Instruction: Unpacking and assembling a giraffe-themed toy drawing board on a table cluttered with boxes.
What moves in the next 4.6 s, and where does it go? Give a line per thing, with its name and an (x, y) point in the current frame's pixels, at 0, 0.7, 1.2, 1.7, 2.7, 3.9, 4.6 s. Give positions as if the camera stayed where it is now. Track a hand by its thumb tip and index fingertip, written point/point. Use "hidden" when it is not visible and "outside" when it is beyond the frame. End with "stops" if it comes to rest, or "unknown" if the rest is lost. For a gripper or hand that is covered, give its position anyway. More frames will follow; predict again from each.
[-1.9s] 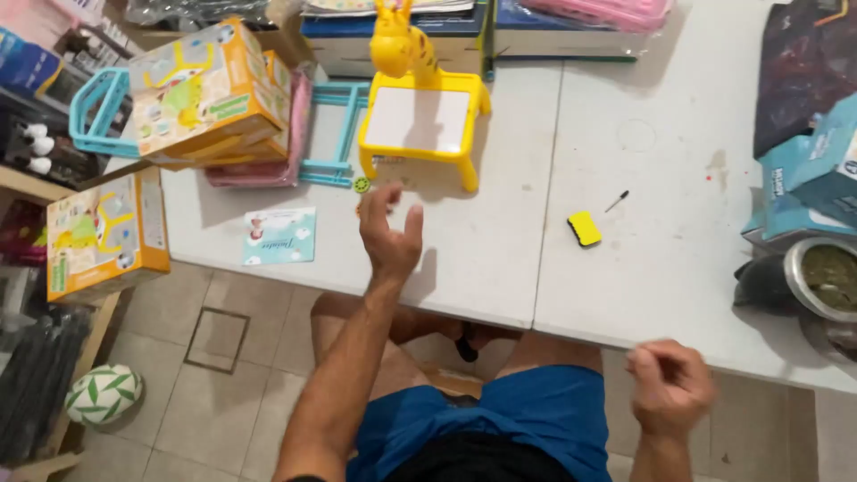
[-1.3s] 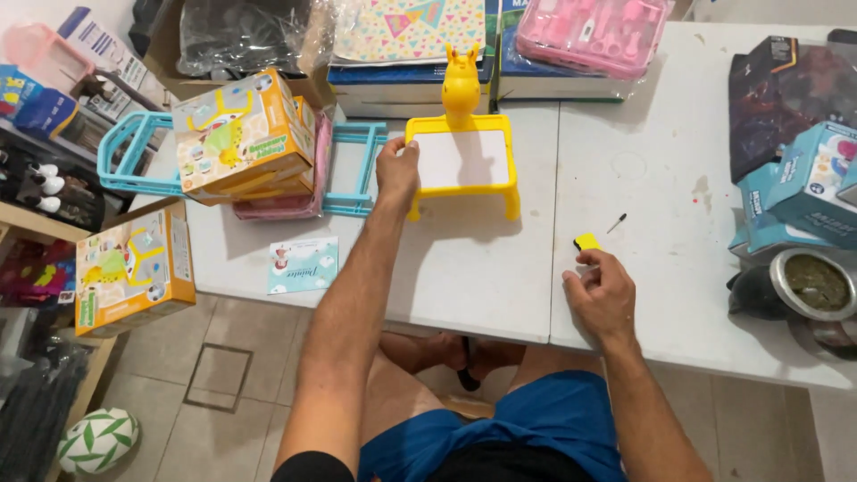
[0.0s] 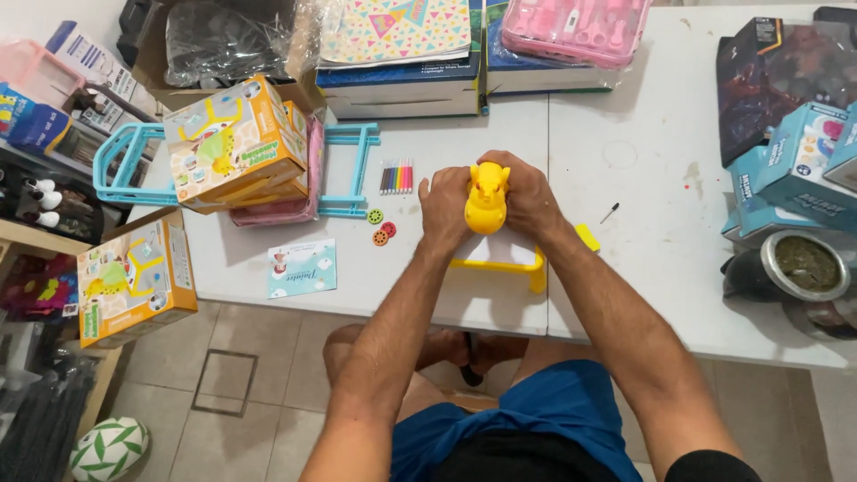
yellow drawing board: (497, 236) (497, 234) (500, 229) (482, 224) stops
yellow giraffe projector: (486, 202) (497, 178) (522, 114) (490, 196) (481, 199) (488, 219) (574, 334)
black and blue battery: hidden hidden hidden hidden hidden (493, 262) (622, 345)
black and blue battery: hidden hidden hidden hidden hidden (506, 260) (625, 333)
left hand: (499, 192)/(480, 176) (484, 186)/(482, 175) (493, 192)/(481, 165) (481, 193)/(498, 168) (477, 208)/(501, 183) (479, 210)/(503, 204) (530, 354)/(509, 306)
right hand: (474, 191)/(478, 168) (468, 193)/(473, 164) (524, 149)/(504, 134) (495, 239)/(525, 182) (486, 275)/(508, 220) (606, 304)/(615, 293) (622, 358)/(633, 312)

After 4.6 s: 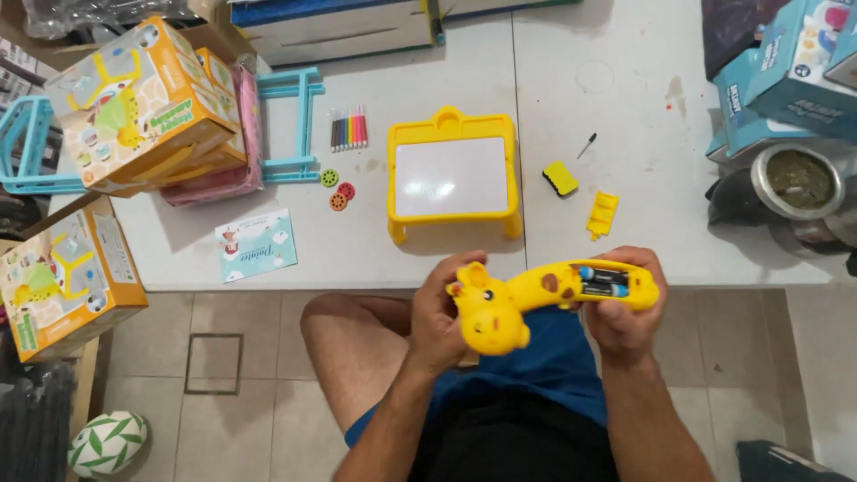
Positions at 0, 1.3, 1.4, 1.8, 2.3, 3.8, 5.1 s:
yellow drawing board: (451, 174) (444, 115) stops
yellow giraffe projector: (549, 288) (514, 225) (504, 245) (483, 260) (471, 226) (458, 229) (461, 218)
black and blue battery: (603, 289) (523, 221) (523, 218) (485, 229) (464, 199) hidden (444, 242)
black and blue battery: (605, 276) (516, 217) (514, 214) hidden hidden hidden hidden
left hand: (505, 311)/(479, 262) (390, 156)/(385, 135) (386, 159)/(370, 138) (473, 289)/(460, 228) (457, 228)/(457, 216) (437, 203)/(412, 151) (431, 200)/(460, 200)
right hand: (604, 302)/(614, 250) (539, 212)/(515, 208) (539, 209)/(514, 201) (510, 217)/(500, 214) (467, 251)/(461, 208) (473, 233)/(443, 223) (460, 242)/(469, 197)

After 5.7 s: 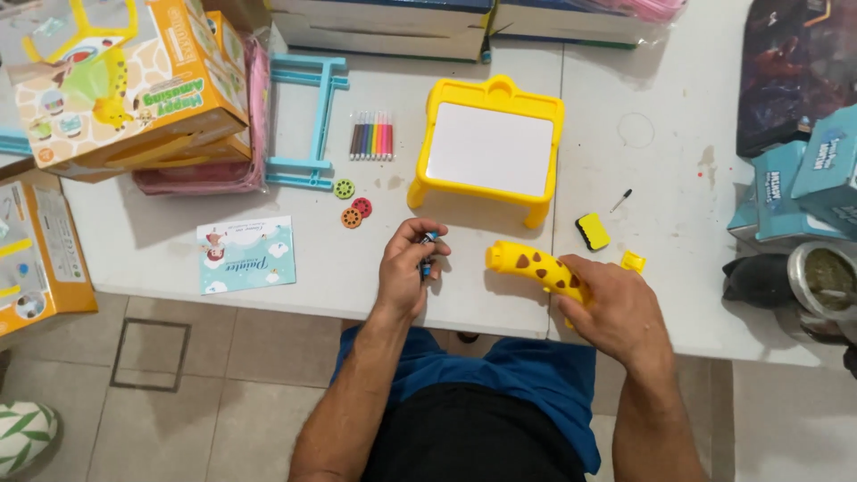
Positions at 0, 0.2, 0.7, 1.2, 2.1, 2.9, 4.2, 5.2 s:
yellow drawing board: (490, 146) (490, 146) (490, 146) (490, 146) (511, 175) (506, 178) (502, 171) (493, 188)
yellow giraffe projector: (542, 268) (516, 264) (523, 263) stops
yellow board leg: hidden hidden hidden hidden (449, 178) hidden (441, 210) (463, 104)
black and blue battery: (427, 257) (435, 269) (472, 282) hidden hidden (613, 167) hidden hidden
left hand: (429, 245)/(435, 226) (434, 240)/(447, 234) (506, 281)/(500, 226) (412, 190)/(409, 176) (461, 167)/(445, 173) (466, 119)/(476, 110) (447, 223)/(448, 166) (453, 155)/(426, 105)
right hand: (553, 297)/(557, 262) (538, 287)/(537, 260) (488, 297)/(479, 278) (623, 215)/(623, 224) (563, 171)/(558, 162) (631, 111)/(608, 125) (431, 221)/(441, 216) (428, 122)/(456, 116)

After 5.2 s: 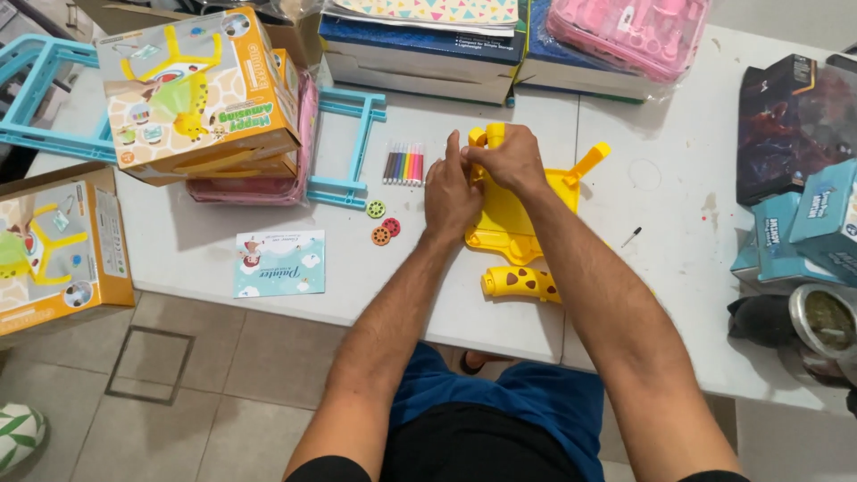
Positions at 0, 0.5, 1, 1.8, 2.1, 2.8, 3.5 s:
yellow drawing board: (516, 214) (514, 212) (523, 205) stops
yellow board leg: (495, 137) (498, 130) (504, 132) (636, 175) (628, 217) (587, 101) (593, 110)
yellow board leg: (477, 142) (479, 137) (504, 164) (612, 208) (618, 190) (563, 145) (510, 101)
left hand: (481, 182)/(460, 136) (481, 169)/(465, 134) (484, 174)/(467, 138) (485, 180)/(471, 148) stops
right hand: (461, 150)/(486, 147) (468, 136)/(489, 136) (484, 155)/(508, 152) (607, 185)/(624, 187) (603, 219)/(623, 204) (581, 126)/(577, 88) (598, 96)/(586, 69)

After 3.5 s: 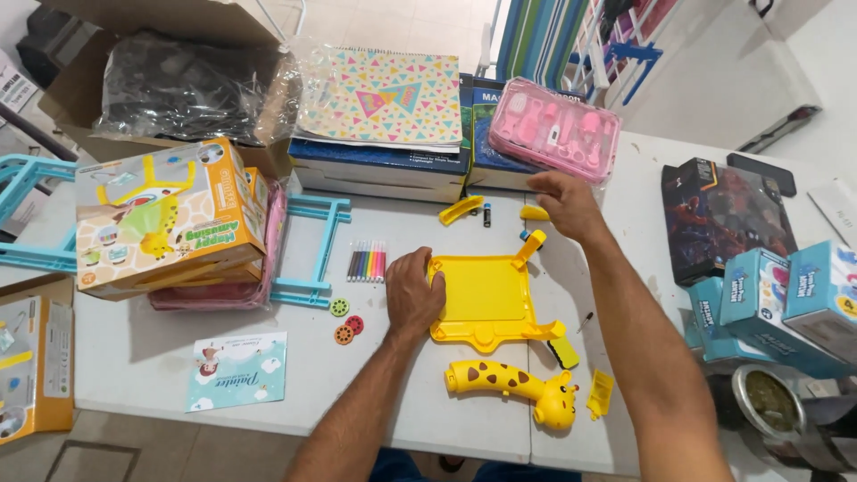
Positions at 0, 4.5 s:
yellow drawing board: (482, 295) (498, 301)
right hand: (538, 201)/(525, 179) (578, 296)/(567, 321)

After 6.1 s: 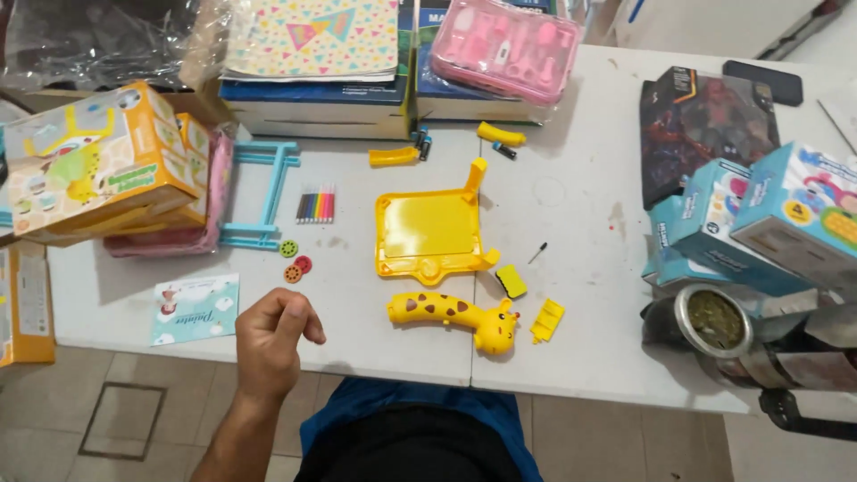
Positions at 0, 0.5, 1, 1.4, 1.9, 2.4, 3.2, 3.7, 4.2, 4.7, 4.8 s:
black smartphone: outside (667, 194) (544, 148) (548, 166) (547, 152) (550, 145) (556, 130) (539, 100) stops
left hand: (303, 293)/(317, 322) (451, 203)/(449, 175) (469, 199)/(468, 184) (468, 199)/(467, 185) (469, 197)/(466, 181) (466, 207)/(462, 192) (468, 197)/(463, 182) stops

